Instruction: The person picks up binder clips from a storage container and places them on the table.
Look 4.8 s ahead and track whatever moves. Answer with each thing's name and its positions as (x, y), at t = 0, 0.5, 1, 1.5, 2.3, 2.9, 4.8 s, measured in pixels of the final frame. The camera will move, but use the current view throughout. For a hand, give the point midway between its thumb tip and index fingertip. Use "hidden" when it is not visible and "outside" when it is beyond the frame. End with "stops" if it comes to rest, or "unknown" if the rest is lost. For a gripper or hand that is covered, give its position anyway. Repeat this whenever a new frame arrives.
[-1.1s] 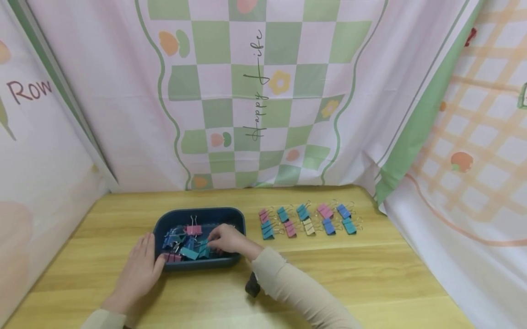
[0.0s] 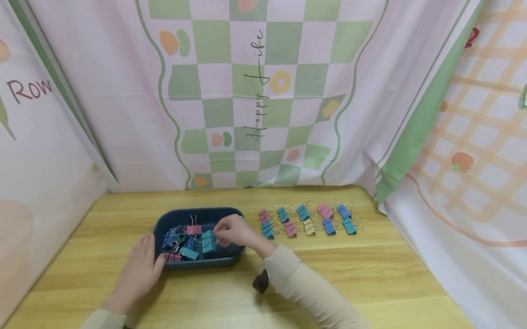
teal binder clip: (208, 241) (219, 230) (235, 226) (250, 226) (268, 240) (272, 247) (270, 250)
right hand: (226, 234) (238, 223) (255, 218) (271, 218) (287, 231) (291, 238) (284, 220)

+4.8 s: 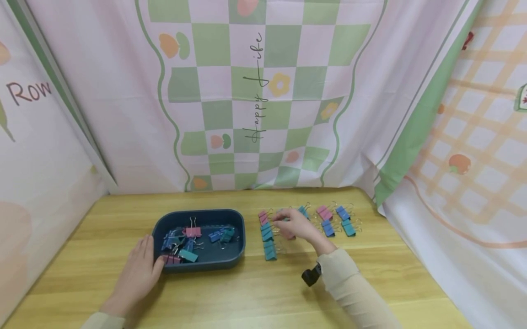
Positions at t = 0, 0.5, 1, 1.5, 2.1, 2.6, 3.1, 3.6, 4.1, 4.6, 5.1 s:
blue binder clip: (215, 237) (215, 237) (215, 237) (215, 237) (214, 237) (213, 250) (211, 248) (217, 238) (231, 231) (246, 227) (262, 227)
right hand: (283, 222) (262, 217) (243, 221) (230, 232) (228, 238) (226, 242) (230, 238) (239, 229) (253, 222) (267, 217) (281, 217)

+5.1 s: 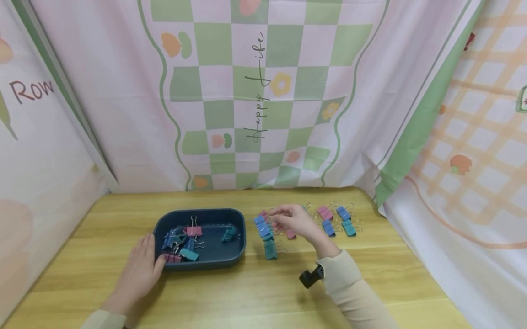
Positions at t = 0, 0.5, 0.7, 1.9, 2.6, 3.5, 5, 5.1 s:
blue binder clip: (263, 227) (275, 229) (278, 230) (294, 247) stops
right hand: (282, 217) (295, 220) (300, 220) (313, 239) (313, 238) (297, 213) (234, 223) (233, 223)

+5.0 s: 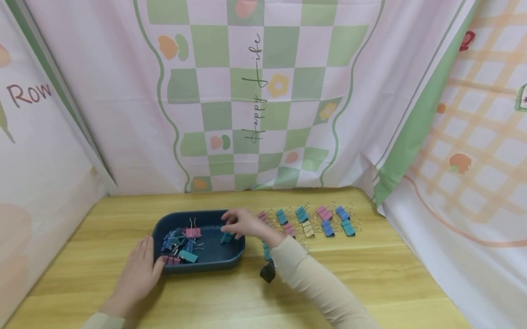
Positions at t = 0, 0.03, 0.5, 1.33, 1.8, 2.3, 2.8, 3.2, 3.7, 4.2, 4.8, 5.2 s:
teal binder clip: (226, 237) (226, 237) (226, 237) hidden hidden hidden (219, 238) (217, 233) (227, 222) (241, 213) (258, 214) (272, 214)
right hand: (233, 224) (232, 225) (228, 231) (232, 236) (234, 233) (236, 236) (232, 234) (230, 230) (238, 216) (253, 209) (270, 209) (285, 209)

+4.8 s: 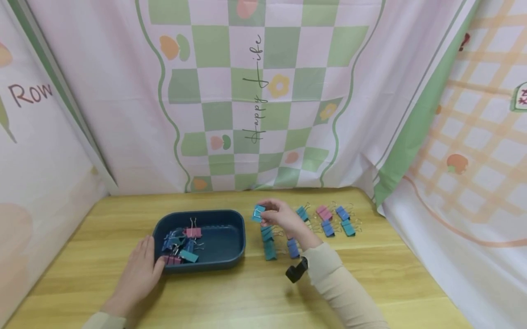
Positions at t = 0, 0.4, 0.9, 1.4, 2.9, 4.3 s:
teal binder clip: (259, 214) (272, 214) (289, 214) (306, 221) (314, 246) hidden
right hand: (270, 209) (285, 209) (304, 210) (322, 216) (333, 234) (263, 206)

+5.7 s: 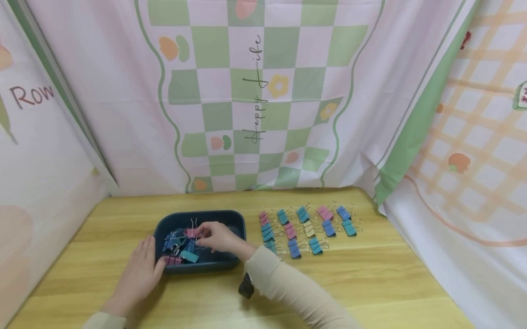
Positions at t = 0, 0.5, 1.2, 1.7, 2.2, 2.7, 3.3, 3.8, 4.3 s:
teal binder clip: (190, 257) (190, 257) (193, 253) (206, 246) (227, 233) (257, 228) (281, 220) (304, 217) (319, 222)
right hand: (207, 239) (202, 245) (211, 244) (225, 234) (248, 223) (275, 218) (302, 212) (326, 209) (343, 217)

